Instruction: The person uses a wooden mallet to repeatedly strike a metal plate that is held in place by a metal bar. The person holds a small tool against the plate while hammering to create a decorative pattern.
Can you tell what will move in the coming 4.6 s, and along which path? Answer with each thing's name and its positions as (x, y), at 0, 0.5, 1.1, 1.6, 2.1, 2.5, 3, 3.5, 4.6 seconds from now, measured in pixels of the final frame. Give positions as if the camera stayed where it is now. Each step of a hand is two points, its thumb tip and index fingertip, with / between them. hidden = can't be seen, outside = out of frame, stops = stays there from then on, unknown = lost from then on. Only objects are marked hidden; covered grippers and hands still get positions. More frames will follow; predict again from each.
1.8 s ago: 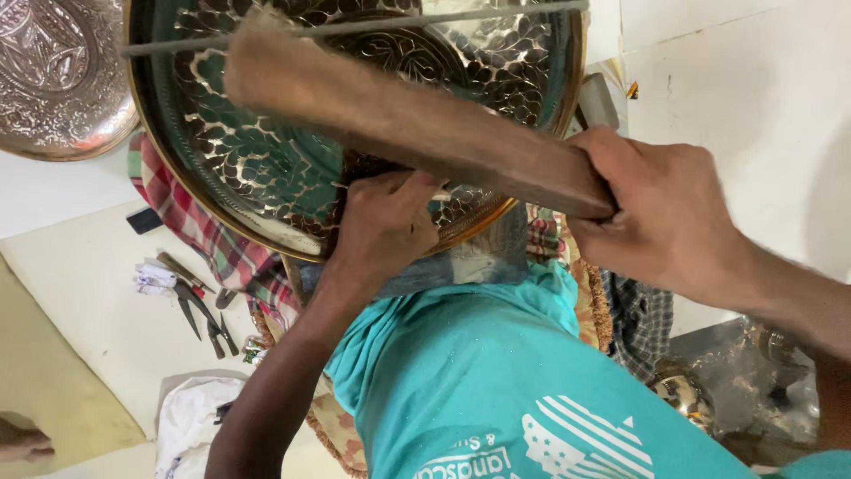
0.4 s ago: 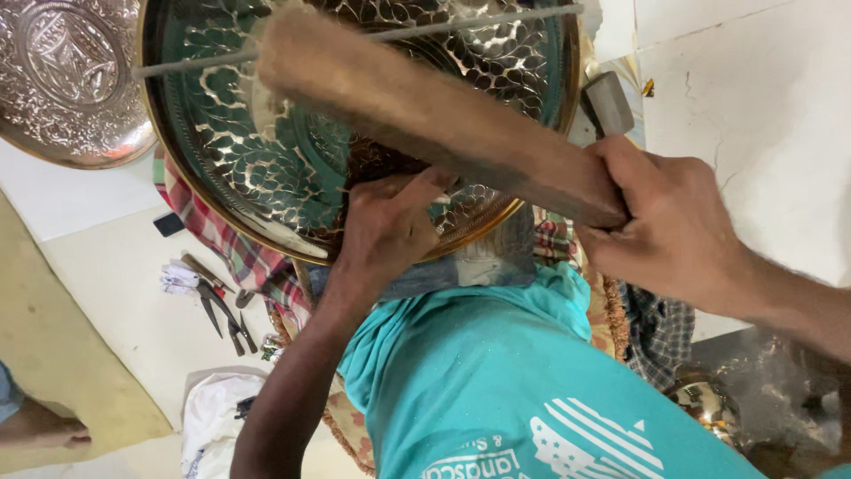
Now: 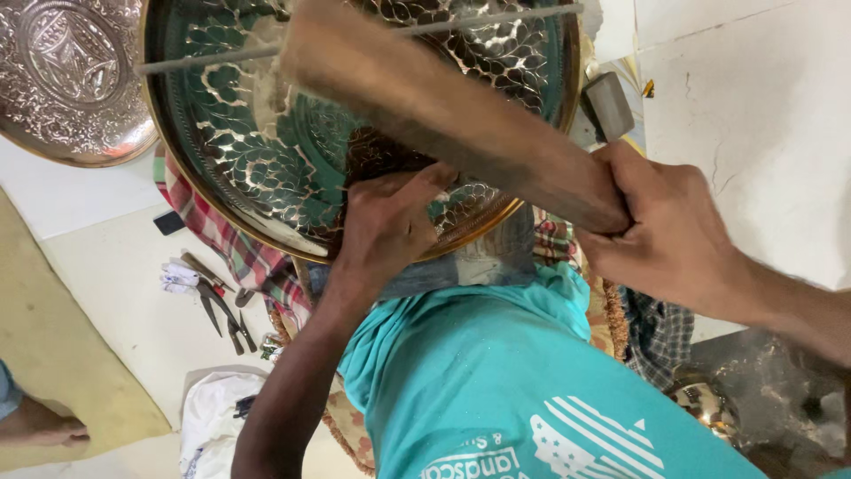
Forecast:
wooden mallet stick: (455, 117) (457, 152) (569, 92) (456, 118) (540, 82) (558, 100) (557, 126) (562, 117) (560, 88)
small metal chisel: (452, 182) (459, 176) (468, 168) (451, 171) (467, 161) (460, 152) (460, 149) (459, 148) (460, 141)
left hand: (416, 201)/(446, 172) (415, 198)/(440, 176) (418, 190)/(457, 151) (411, 186)/(449, 155) (411, 184)/(452, 153) (409, 183)/(442, 142) (403, 183)/(433, 150) (403, 180)/(437, 146) (400, 166)/(440, 126)
right hand: (580, 235)/(599, 182) (589, 242)/(605, 189) (542, 218)/(557, 199) (557, 214)/(568, 171) (570, 214)/(585, 175) (552, 188)/(574, 167) (566, 192)/(578, 155) (577, 187)/(588, 151) (566, 166)/(571, 130)

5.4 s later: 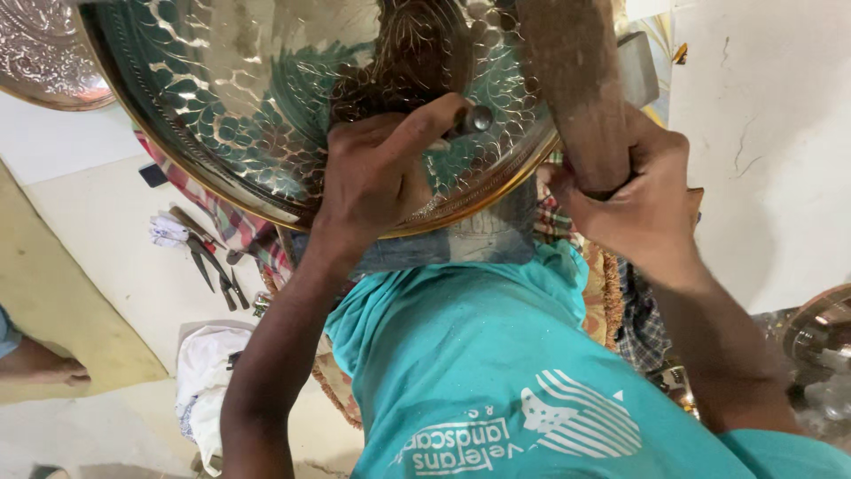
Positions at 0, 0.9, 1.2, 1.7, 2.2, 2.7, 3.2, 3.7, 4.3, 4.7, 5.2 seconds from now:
wooden mallet stick: (578, 80) (580, 82) (713, 207) (500, 70) (403, 39) (369, 121) (383, 129) (380, 132) (390, 14) (364, 146) (348, 123)
small metal chisel: (468, 122) (425, 108) (437, 134) (417, 164) (422, 164) (434, 178) (434, 180) (438, 181) (432, 168) (436, 178) (440, 191)
large engraved brass plate: (332, 47) (332, 47) (347, 28) (349, 42) stops
left hand: (415, 145)/(452, 99) (410, 119)/(426, 92) (436, 165)/(438, 116) (421, 185)/(430, 164) (418, 189)/(428, 165) (417, 189)/(433, 170) (419, 187)/(434, 175) (418, 195)/(436, 174) (415, 188)/(431, 155) stops
right hand: (552, 171)/(577, 150) (527, 197)/(551, 176) (502, 206)/(535, 187) (538, 193)/(571, 157) (567, 174)/(564, 101) (576, 179)/(563, 105) (581, 179)/(570, 111) (580, 183)/(571, 114) (553, 165)/(563, 109) (560, 180)/(547, 117) (550, 183)/(550, 118)

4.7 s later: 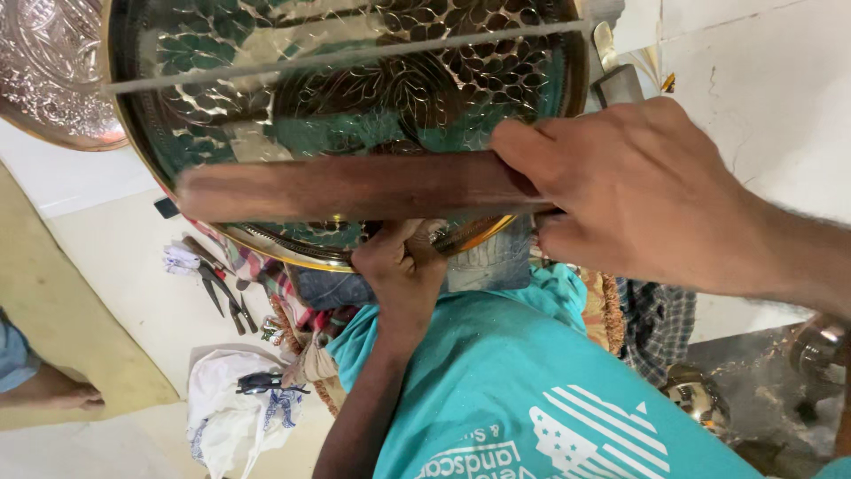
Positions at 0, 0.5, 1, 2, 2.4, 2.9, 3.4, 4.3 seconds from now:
wooden mallet stick: (362, 188) (347, 169) (338, 166) (384, 118) (394, 136) (399, 148) (410, 161) (493, 133)
small metal chisel: (431, 210) (436, 222) (437, 224) (455, 207) (460, 205) (460, 207) (459, 212) (470, 196)
left hand: (419, 222)/(427, 197) (416, 219)/(426, 194) (415, 230)/(427, 198) (430, 222)/(445, 194) (432, 219)/(454, 193) (434, 220)/(454, 195) (438, 222)/(454, 203) (434, 233)/(459, 196)
right hand: (546, 214)/(531, 159) (536, 217)/(532, 161) (539, 215)/(533, 154) (528, 225)/(530, 185) (579, 208)/(583, 160) (560, 207)/(567, 151) (567, 212)/(576, 152) (578, 214)/(592, 164)

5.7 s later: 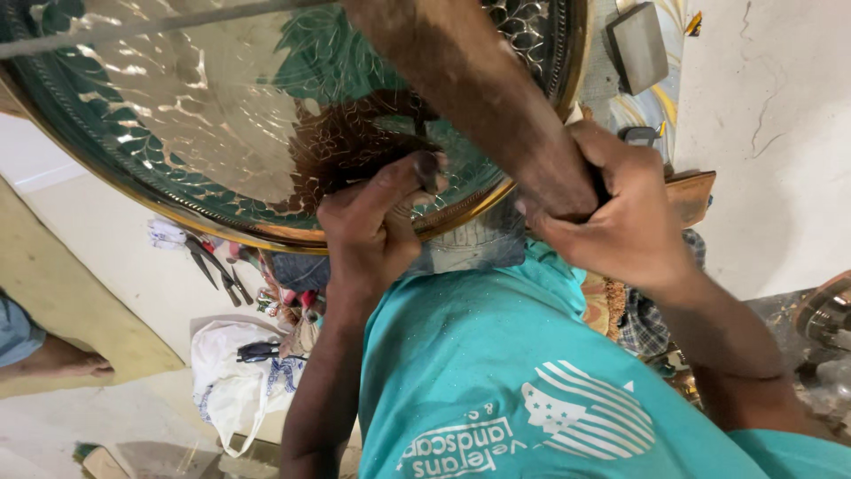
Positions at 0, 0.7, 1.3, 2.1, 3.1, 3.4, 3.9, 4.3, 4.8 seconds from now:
wooden mallet stick: (479, 87) (401, 138) (598, 113) (476, 134) (746, 66) (690, 152) (545, 138) (490, 62) (396, 171)
small metal chisel: (428, 172) (401, 168) (373, 165) (510, 370) (99, 318) (336, 210) (408, 206) (411, 203) (411, 217)
large engraved brass plate: (293, 47) (293, 47) (293, 47) (293, 47) (316, 105) (321, 91) (332, 97) stops
left hand: (399, 185)/(430, 159) (405, 195)/(420, 172) (387, 153)/(390, 143) (455, 356)/(508, 351) (146, 300)/(112, 296) (340, 243)/(336, 198) (372, 225)/(399, 196) (382, 229)/(410, 204) (385, 230)/(405, 206)
right hand: (530, 208)/(556, 181) (587, 213)/(595, 158) (521, 240)/(552, 199) (490, 289)/(494, 251) (500, 174)/(553, 153) (484, 189)/(520, 176) (504, 231)/(547, 201) (524, 232)/(553, 193) (567, 240)/(545, 182)

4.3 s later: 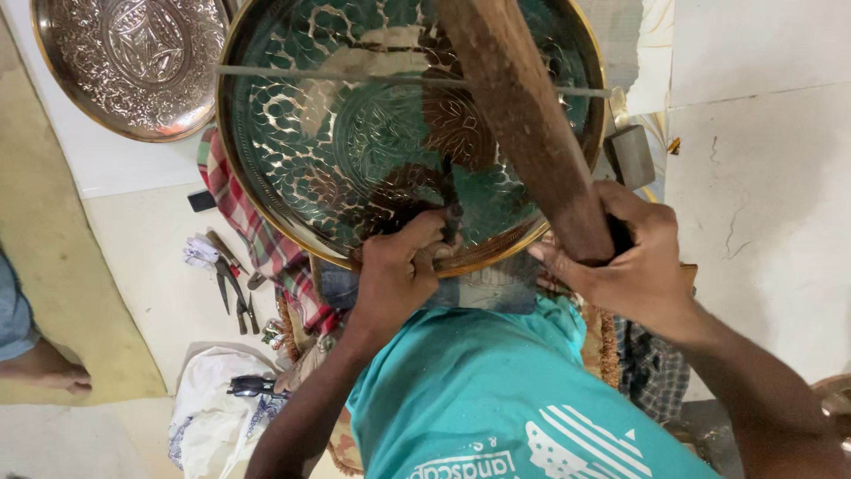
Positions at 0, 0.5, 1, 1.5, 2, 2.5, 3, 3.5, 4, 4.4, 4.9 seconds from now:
wooden mallet stick: (529, 122) (444, 195) (464, 172) (481, 178) (513, 155) (514, 174) (501, 185) (526, 184) (498, 201) (665, 187) (598, 237)
small metal chisel: (452, 224) (448, 238) (452, 227) (454, 227) (454, 228) (457, 230) (459, 236) (463, 235) (461, 247) (460, 252) (461, 257)
left hand: (423, 243)/(452, 223) (423, 247)/(445, 228) (422, 252)/(446, 228) (420, 252)/(452, 218) (423, 258)/(453, 217) (427, 267)/(455, 224) (426, 264)/(458, 225) (423, 267)/(466, 230) (423, 269)/(466, 231) (432, 276)/(467, 240) (424, 278)/(467, 246)
right hand: (544, 255)/(570, 225) (580, 265)/(564, 216) (571, 267)/(563, 224) (575, 273)/(577, 229) (572, 272)/(578, 232) (576, 282)/(581, 238) (557, 282)/(566, 222) (554, 279)/(572, 234) (556, 290)/(565, 260) (544, 283)/(563, 260) (535, 300)/(555, 280)

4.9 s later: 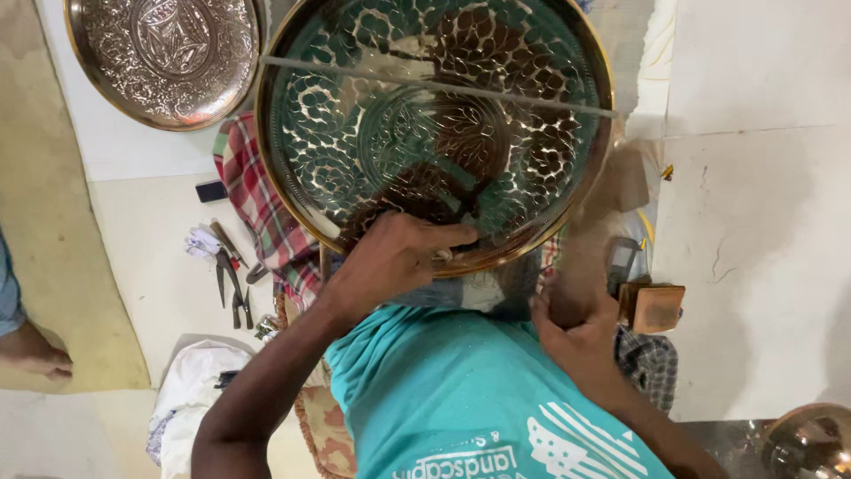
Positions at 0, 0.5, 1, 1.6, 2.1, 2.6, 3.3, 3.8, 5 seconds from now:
wooden mallet stick: (601, 233) (570, 229) (454, 177) (403, 217) (388, 201) (387, 187) (395, 195) (399, 131) (426, 147)
small metal chisel: (469, 243) (409, 209) (436, 237) (430, 251) (421, 247) (427, 237) (430, 239) (435, 225) (441, 228)
left hand: (433, 262)/(476, 233) (415, 238)/(426, 203) (415, 257)/(428, 222) (409, 256)/(426, 233) (411, 255)/(421, 233) (411, 254)/(423, 227) (412, 249)/(427, 223) (418, 250)/(430, 225) (418, 263)/(428, 219)
right hand: (537, 292)/(558, 273) (511, 314)/(534, 304) (519, 284)/(530, 238) (542, 291)/(528, 231) (522, 293)/(514, 229) (534, 270)/(521, 208) (529, 271)/(521, 215) (521, 254)/(532, 202) (542, 277)/(541, 231)

